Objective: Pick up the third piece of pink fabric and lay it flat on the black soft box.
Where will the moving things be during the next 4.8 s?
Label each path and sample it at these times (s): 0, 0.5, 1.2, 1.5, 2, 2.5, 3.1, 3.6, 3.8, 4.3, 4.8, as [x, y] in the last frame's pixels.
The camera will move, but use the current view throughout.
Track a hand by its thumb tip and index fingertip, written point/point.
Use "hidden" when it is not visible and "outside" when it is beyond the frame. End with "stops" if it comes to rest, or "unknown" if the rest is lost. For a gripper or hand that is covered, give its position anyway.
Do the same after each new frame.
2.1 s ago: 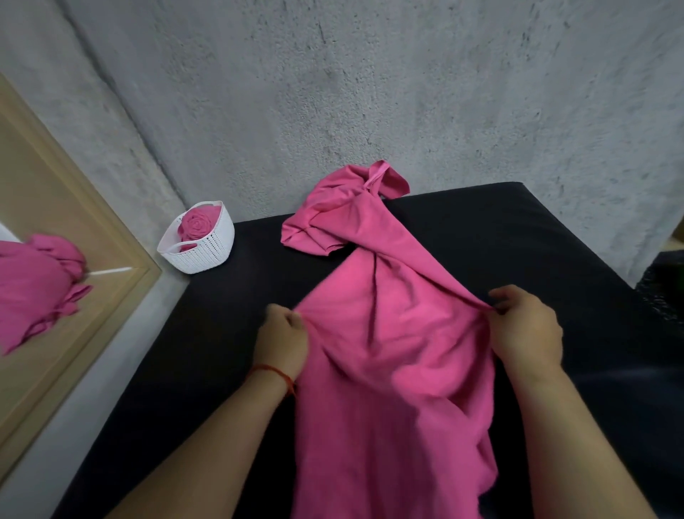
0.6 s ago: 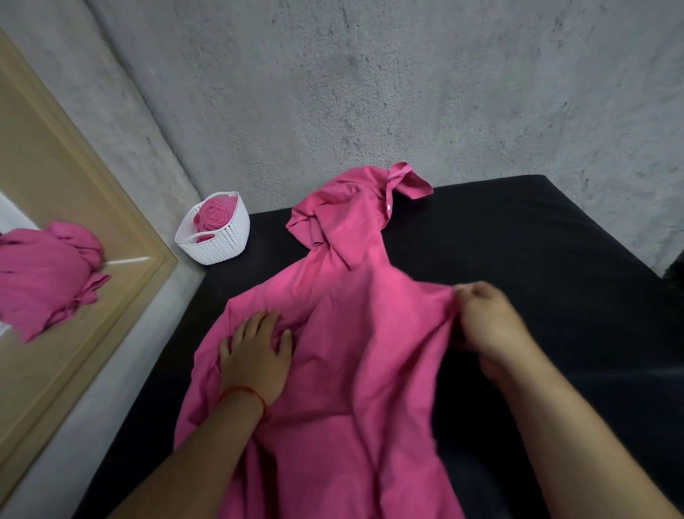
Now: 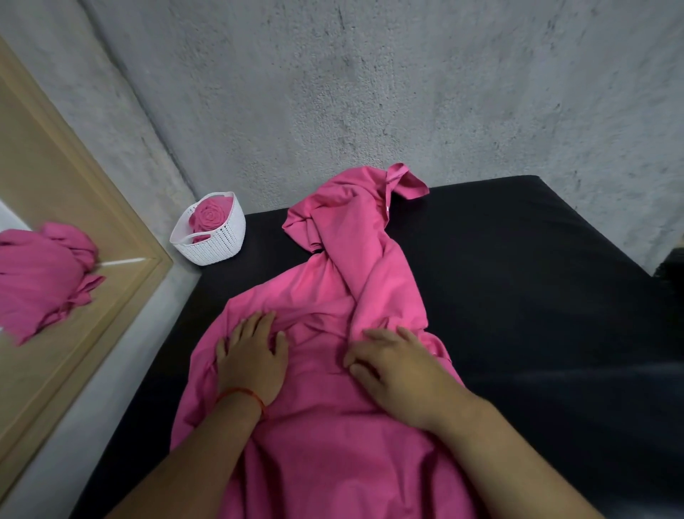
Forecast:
large pink fabric sheet: [331, 348] [338, 353] [354, 352] [359, 356] [369, 366] [374, 362] [398, 391] [419, 416] [417, 398] [415, 391] [392, 387]
left hand: [278, 334]/[270, 313] [278, 334]/[270, 313] [277, 335]/[269, 314] [276, 336]/[269, 315] [278, 337]/[268, 319] [276, 340]/[268, 320] [195, 419]/[171, 411] [266, 449]/[266, 408] outside/[341, 483] [287, 457]/[259, 491] [122, 445]/[108, 455]
right hand: [353, 364]/[346, 365] [432, 318]/[436, 327] [484, 273]/[481, 303] [472, 287]/[469, 294] [541, 303]/[546, 321] [570, 374]/[545, 368] outside outside [511, 478]/[525, 423] [483, 480]/[497, 414] [484, 477]/[497, 413]

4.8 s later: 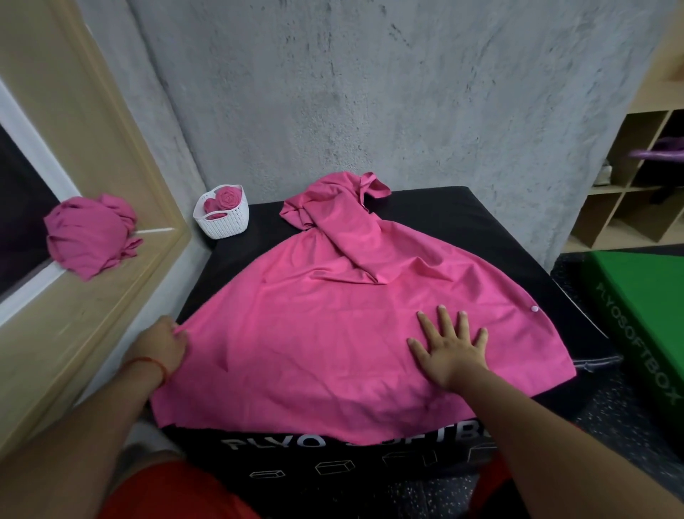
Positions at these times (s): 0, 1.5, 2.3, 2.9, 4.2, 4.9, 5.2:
large pink fabric sheet: [361, 294] [358, 295] [367, 300] [361, 279] [359, 255] stops
left hand: [183, 335]/[174, 340] [198, 352]/[183, 355] [254, 312]/[245, 324] [309, 236]/[306, 248] [290, 247]/[283, 255] [350, 232]/[357, 209] [366, 260]/[391, 248]
right hand: [412, 337]/[422, 311] [551, 331]/[561, 353] [522, 306]/[531, 317] [403, 222]/[404, 230] [419, 230]/[413, 227] [392, 234]/[378, 242] [359, 203]/[361, 198]

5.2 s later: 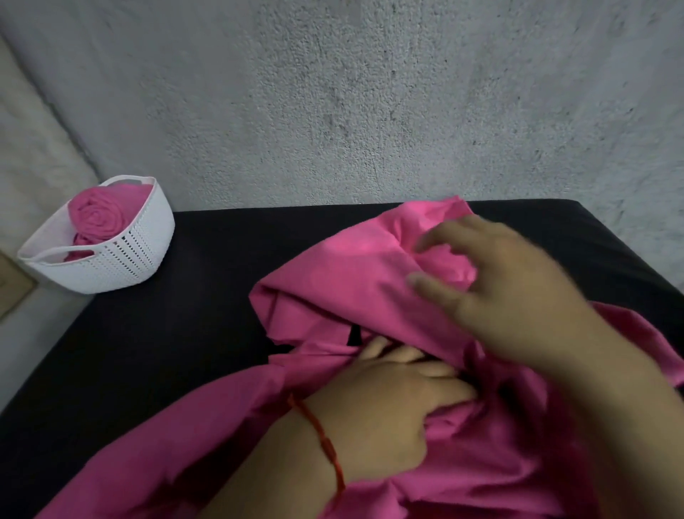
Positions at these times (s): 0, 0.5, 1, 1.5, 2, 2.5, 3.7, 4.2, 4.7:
large pink fabric sheet: [406, 417] [404, 420] [402, 420] [410, 424] [363, 390] [370, 397] [384, 405] [382, 418] [381, 419]
left hand: [414, 420]/[480, 388] [360, 330]/[344, 335] [407, 357]/[364, 305] [415, 385]/[375, 377] [175, 241]/[155, 203] [255, 315]/[236, 332] [265, 301]/[236, 304] [271, 370]/[292, 365] [280, 284]/[273, 322]
right hand: [410, 275]/[411, 252] [443, 271]/[441, 272] [405, 306]/[374, 260] [429, 256]/[421, 266] [406, 267]/[429, 188] [455, 280]/[433, 259] [510, 282]/[496, 242] [490, 342]/[508, 346] [473, 370]/[496, 379]

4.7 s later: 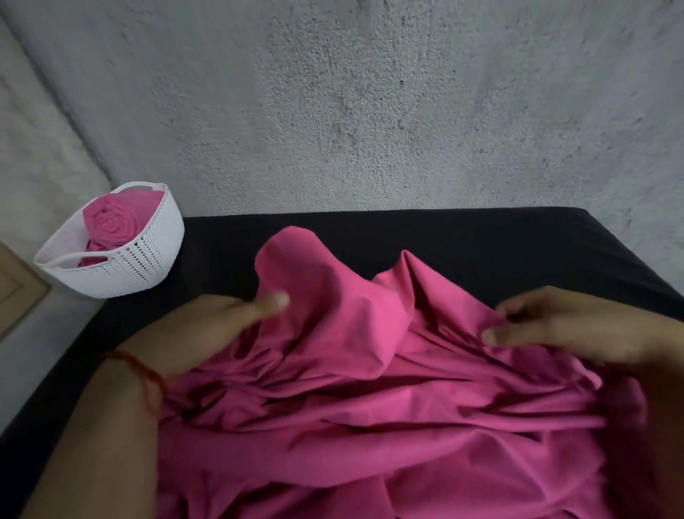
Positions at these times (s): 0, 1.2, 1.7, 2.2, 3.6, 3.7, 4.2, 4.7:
large pink fabric sheet: [390, 428] [392, 363] [384, 379] [402, 415] [412, 407] [405, 398] [405, 385] [403, 380]
left hand: [291, 292]/[282, 329] [229, 175]/[207, 153] [290, 246]/[248, 218] [287, 296]/[270, 265] [288, 284]/[249, 264] [288, 280]/[252, 264] [269, 247]/[243, 232] [257, 239]/[236, 225]
right hand: [483, 380]/[506, 390] [594, 158]/[638, 130] [490, 237]/[510, 212] [526, 273]/[538, 233] [545, 248]/[551, 229] [534, 251]/[542, 227] [523, 250]/[537, 226] [522, 236]/[528, 209]

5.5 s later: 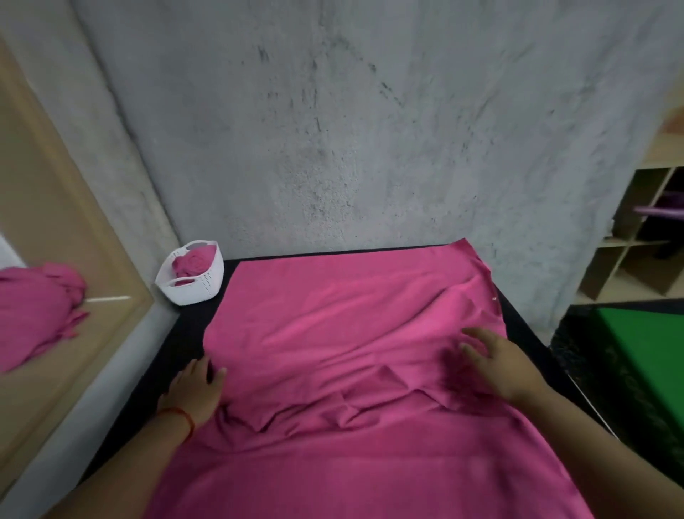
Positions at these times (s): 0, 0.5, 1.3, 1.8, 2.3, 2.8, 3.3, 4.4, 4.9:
large pink fabric sheet: [358, 391] [363, 438] [365, 438] [380, 418] [380, 418] [354, 425] [344, 431] [341, 439] [333, 427]
left hand: [222, 369]/[208, 366] [185, 461]/[179, 475] [245, 452]/[238, 459] [304, 452]/[302, 412] [284, 429]/[279, 426] [115, 465]/[96, 460] [237, 458]/[220, 425] [240, 458]/[223, 423] [244, 456]/[227, 421]
right hand: [461, 349]/[462, 336] [551, 458]/[576, 434] [498, 441]/[511, 423] [493, 458]/[503, 426] [494, 459]/[505, 427] [494, 459]/[505, 427] [541, 438]/[538, 436] [521, 435]/[532, 444] [497, 435]/[488, 435]

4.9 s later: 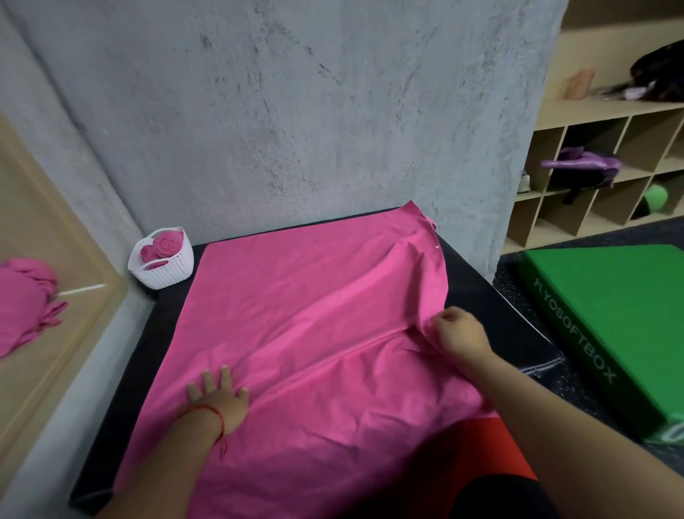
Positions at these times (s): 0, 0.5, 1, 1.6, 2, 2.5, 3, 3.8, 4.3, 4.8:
large pink fabric sheet: [315, 348] [322, 347] [336, 343] [341, 347] [336, 340] [339, 331] [330, 312] [322, 300] stops
left hand: [244, 386]/[224, 366] [243, 385]/[223, 366] [243, 384]/[222, 365] [155, 410]/[153, 421] [263, 369]/[252, 354] [273, 332]/[256, 318] [264, 286]/[247, 277] [259, 248]/[241, 244] [251, 247]/[240, 252] [246, 254]/[241, 252]
right hand: [438, 326]/[433, 328] [459, 310]/[462, 315] [509, 324]/[516, 331] [522, 323]/[512, 314] [472, 320]/[466, 301] [395, 303]/[404, 281] [376, 262]/[388, 247] [353, 231]/[366, 220] [362, 226]/[371, 227] [366, 222]/[365, 222]

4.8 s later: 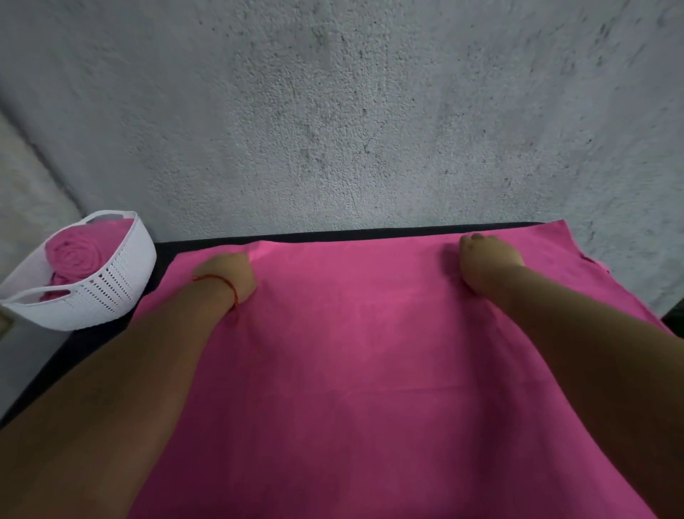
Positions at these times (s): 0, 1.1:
large pink fabric sheet: [363, 394] [361, 372]
left hand: [246, 274]/[240, 267] [238, 246]/[233, 250]
right hand: [476, 251]/[470, 246] [461, 240]/[461, 232]

